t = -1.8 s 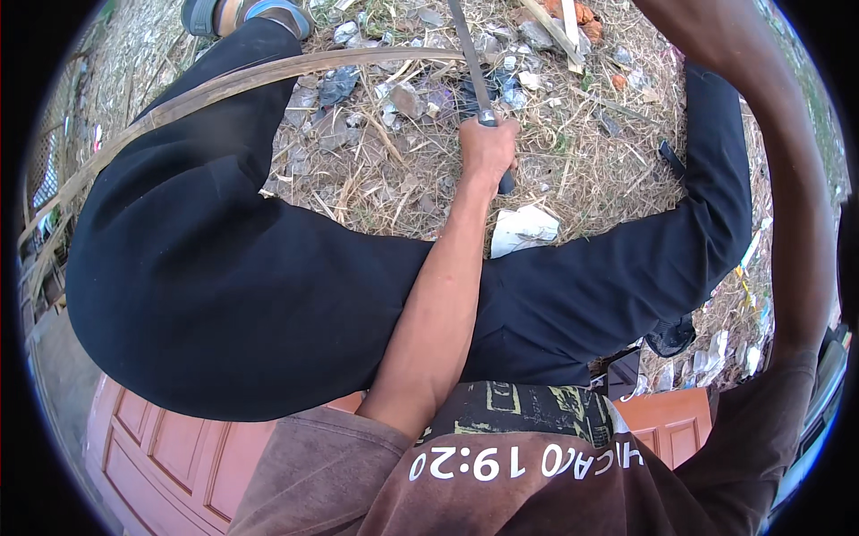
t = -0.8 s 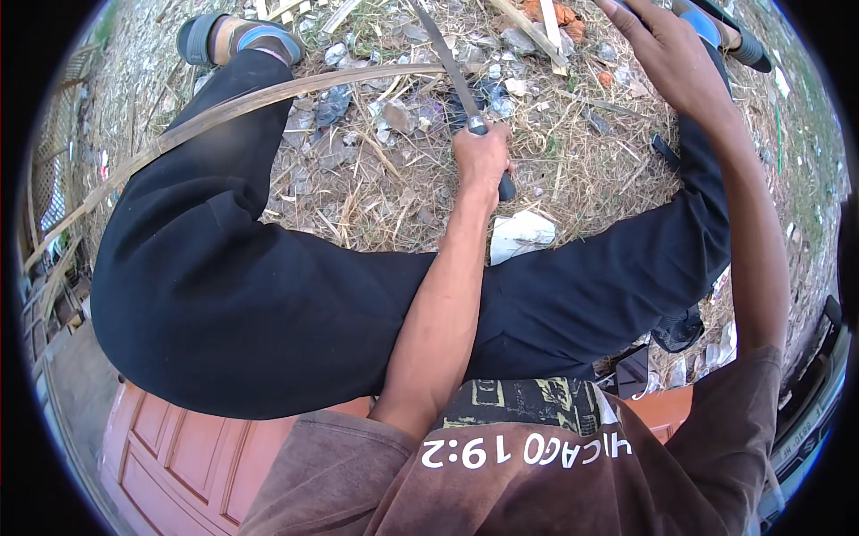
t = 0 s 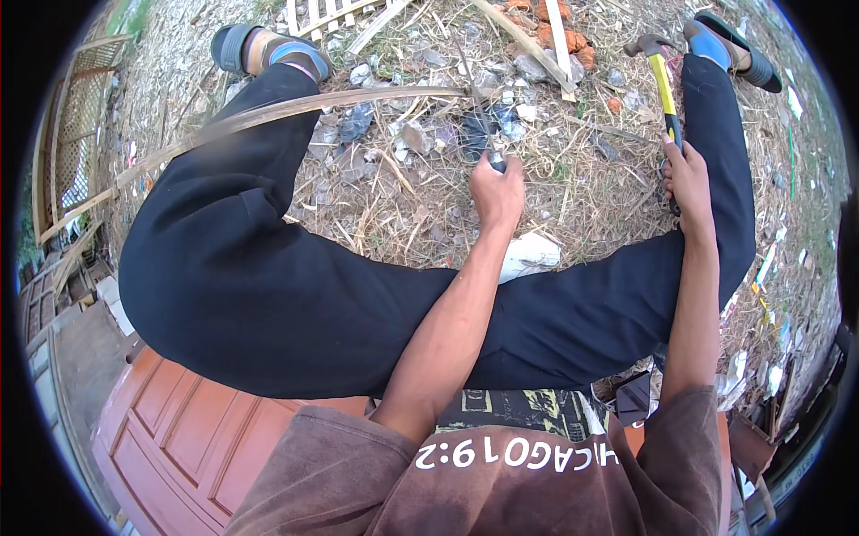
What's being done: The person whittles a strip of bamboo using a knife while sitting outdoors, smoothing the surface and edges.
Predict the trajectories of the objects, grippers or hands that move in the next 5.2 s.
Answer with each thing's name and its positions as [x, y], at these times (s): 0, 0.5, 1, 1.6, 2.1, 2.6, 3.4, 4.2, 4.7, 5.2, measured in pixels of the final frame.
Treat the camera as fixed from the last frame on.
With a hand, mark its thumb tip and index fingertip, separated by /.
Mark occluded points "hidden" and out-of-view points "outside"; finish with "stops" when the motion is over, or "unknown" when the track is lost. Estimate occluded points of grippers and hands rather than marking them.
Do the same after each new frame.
large knife with black handle: [482, 118] [478, 96] [504, 76] [564, 68] [591, 74] [551, 87] [417, 75] [417, 79] [358, 79] [513, 94]
long bamboo strip: [268, 114] [268, 114] [268, 114] [329, 36] outside outside [321, 38] [315, 53] stops
yellow and black claw hammer: [670, 114] [649, 90] [653, 106] stops
left hand: [514, 160]/[511, 168] [515, 132]/[510, 141] [481, 114]/[481, 114] [344, 13]/[356, 20] unknown
right hand: [667, 138]/[666, 157] [636, 133]/[657, 112] [530, 136]/[540, 123] [565, 135]/[571, 135] [578, 130]/[580, 135] [553, 147]/[562, 142] [458, 159]/[473, 140] [454, 160]/[464, 135] [443, 153]/[454, 128] [504, 158]/[512, 141]

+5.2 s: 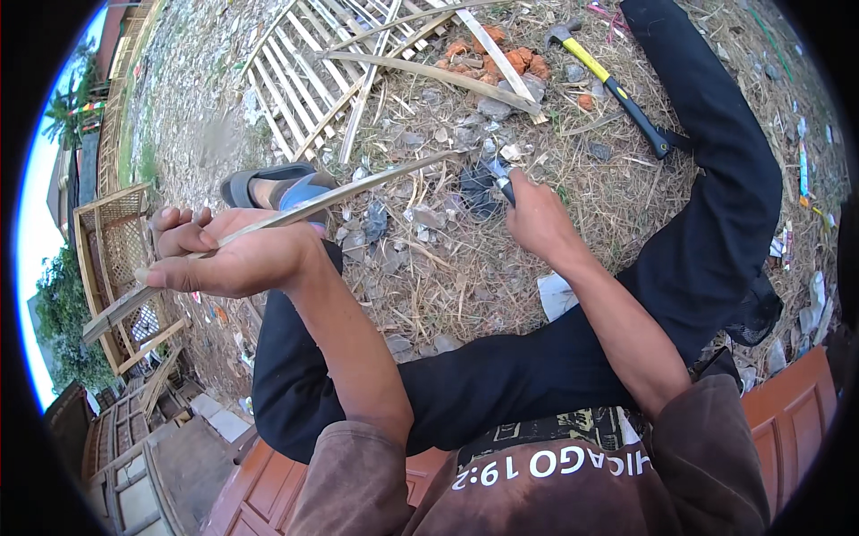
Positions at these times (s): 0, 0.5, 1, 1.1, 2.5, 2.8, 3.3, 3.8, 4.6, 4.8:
large knife with black handle: [478, 147] [451, 173] [462, 174] [467, 167] [384, 176] [434, 164] [370, 170] [437, 158] [349, 180] [447, 153]
long bamboo strip: [285, 218] [299, 194] [287, 202] [292, 198] [289, 204] [283, 203] [275, 207] [285, 201] [267, 214] [289, 194]
left hand: [144, 294]/[192, 245] [151, 259]/[190, 217] [163, 242]/[199, 222] [162, 240]/[199, 222] [155, 236]/[195, 220] [159, 233]/[203, 218] [151, 239]/[199, 228] [162, 226]/[207, 216] [155, 241]/[197, 231] [161, 218]/[207, 207]
right hand: [499, 209]/[499, 191] [480, 228]/[489, 209] [466, 206]/[474, 214] [468, 203]/[475, 210] [433, 228]/[442, 211] [460, 213]/[468, 195] [443, 231]/[444, 204] [473, 209]/[470, 190] [429, 235]/[425, 212] [478, 205]/[478, 188]

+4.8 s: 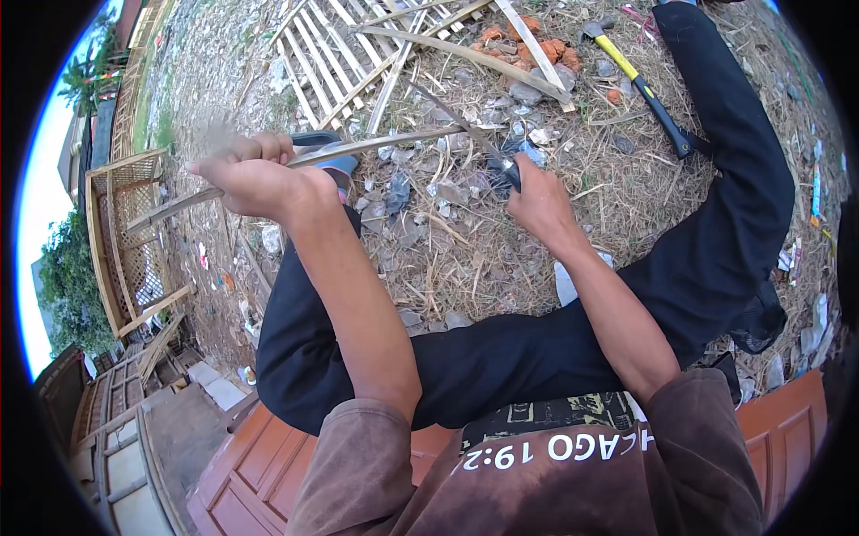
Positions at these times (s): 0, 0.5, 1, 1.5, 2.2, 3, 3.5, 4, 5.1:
large knife with black handle: [472, 133] [388, 136] [481, 111] [377, 154] [481, 131] [482, 141] [481, 146] stops
long bamboo strip: [315, 155] [293, 168] [301, 162] [303, 162] [315, 152] [306, 155] [310, 156] [313, 159] [306, 164]
left hand: [182, 171]/[230, 162] [177, 190]/[223, 180] [169, 187]/[223, 179] [165, 196]/[227, 193] [157, 208]/[235, 190] [163, 228]/[223, 175] [163, 231]/[224, 175] [169, 238]/[229, 189] [178, 233]/[231, 180]
right hand: [500, 186]/[500, 169] [476, 205]/[470, 176] [495, 167]/[509, 148] [440, 208]/[449, 178] [498, 171]/[507, 161] [502, 165]/[493, 192] [498, 170]/[487, 199] stops

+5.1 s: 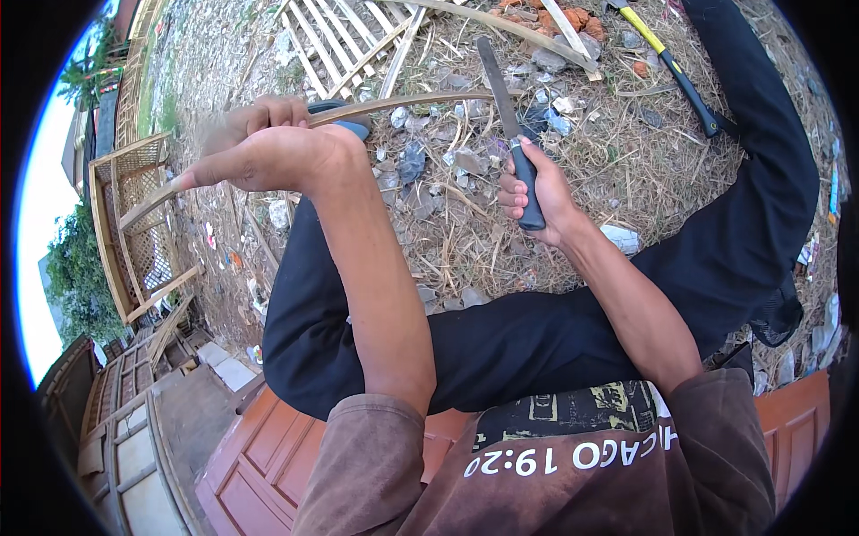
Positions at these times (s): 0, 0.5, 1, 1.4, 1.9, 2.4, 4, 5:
large knife with black handle: [507, 115] [439, 119] [486, 106] [401, 109] [419, 111] [516, 107] [393, 143] [545, 21]
long bamboo strip: [322, 117] [322, 125] [310, 122] [308, 108] [310, 95] [316, 92] [281, 148] [354, 31]
left hand: [174, 196]/[236, 136] [182, 201]/[236, 143] [174, 194]/[233, 135] [161, 164]/[227, 120] [156, 179]/[234, 107] [165, 155]/[235, 105] [122, 223]/[188, 181] [406, 46]/[398, 46]
right hand: [526, 141]/[515, 170] [467, 140]/[460, 181] [500, 128]/[494, 163] [442, 161]/[461, 139] [459, 159]/[480, 146] [513, 140]/[525, 137] [458, 184]/[470, 171] [571, 81]/[566, 83]

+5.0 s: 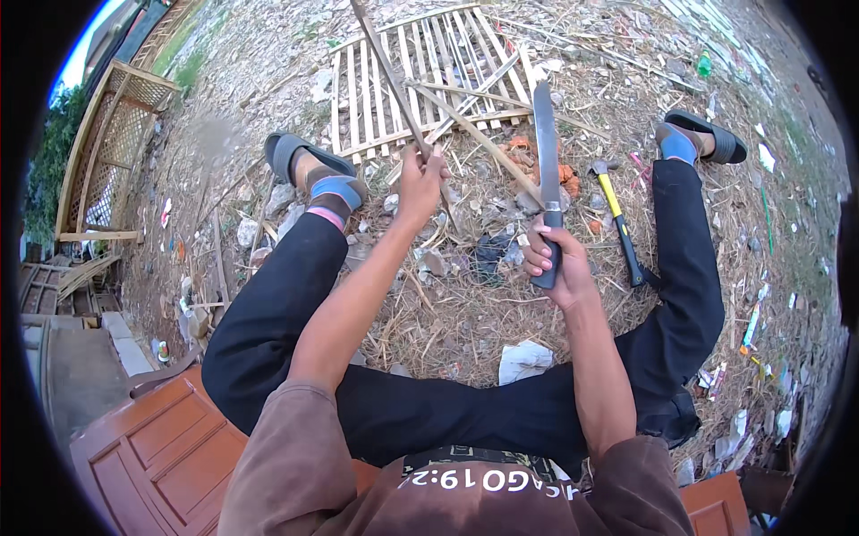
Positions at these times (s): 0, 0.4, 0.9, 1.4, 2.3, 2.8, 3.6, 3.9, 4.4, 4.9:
large knife with black handle: [549, 177] [584, 128] [486, 133] [530, 130] [496, 118] [627, 111] [458, 140] [533, 129] [465, 173] [638, 133]
long bamboo strip: [408, 114] [469, 51] [579, 96] [562, 104] [536, 89] [491, 94] [547, 93] [539, 106] [555, 127] [556, 151]
left hand: [439, 148]/[431, 143] [465, 128]/[460, 124] [491, 166]/[484, 139] [510, 170]/[491, 173] [468, 151]/[455, 168] [445, 146]/[442, 165] [492, 175]/[483, 184] [489, 179]/[474, 197] [479, 199]/[470, 218] [471, 213]/[456, 226]
right hand: [547, 227]/[543, 227] [576, 200]/[582, 193] [553, 185]/[561, 173] [582, 167]/[588, 161] [584, 131]/[592, 125] [635, 153]/[639, 154] [531, 177]/[534, 166] [603, 172]/[607, 166] [558, 193]/[563, 186] [628, 156]/[630, 151]

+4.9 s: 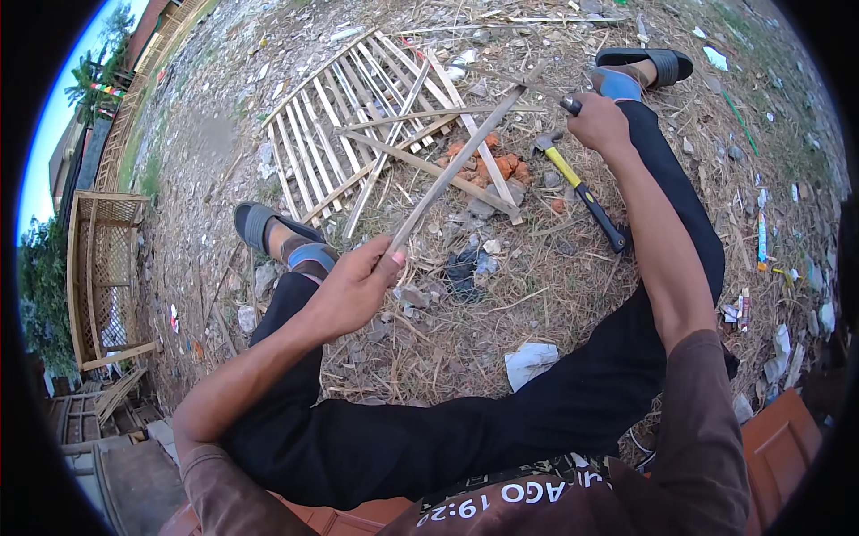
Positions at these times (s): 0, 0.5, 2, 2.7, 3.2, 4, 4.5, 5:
large knife with black handle: [548, 96] [480, 91] [404, 205] [393, 267] [383, 298] [382, 301] [484, 150] [547, 113]
long bamboo strip: [459, 161] [456, 166] [447, 153] [444, 198] [445, 211] [449, 219] [446, 227] [451, 228]
left hand: [398, 258]/[392, 274] [397, 260]/[394, 271] [385, 255]/[392, 296] [404, 264]/[402, 305] [405, 264]/[397, 319] [406, 266]/[393, 311] [412, 277]/[392, 325] [417, 268]/[414, 313]
right hand: [546, 125]/[547, 119] [534, 121]/[535, 114] [479, 227]/[485, 220] [482, 262]/[481, 253] [471, 280]/[470, 271] [469, 282]/[473, 271] [527, 204]/[535, 201] [536, 150]/[540, 166]

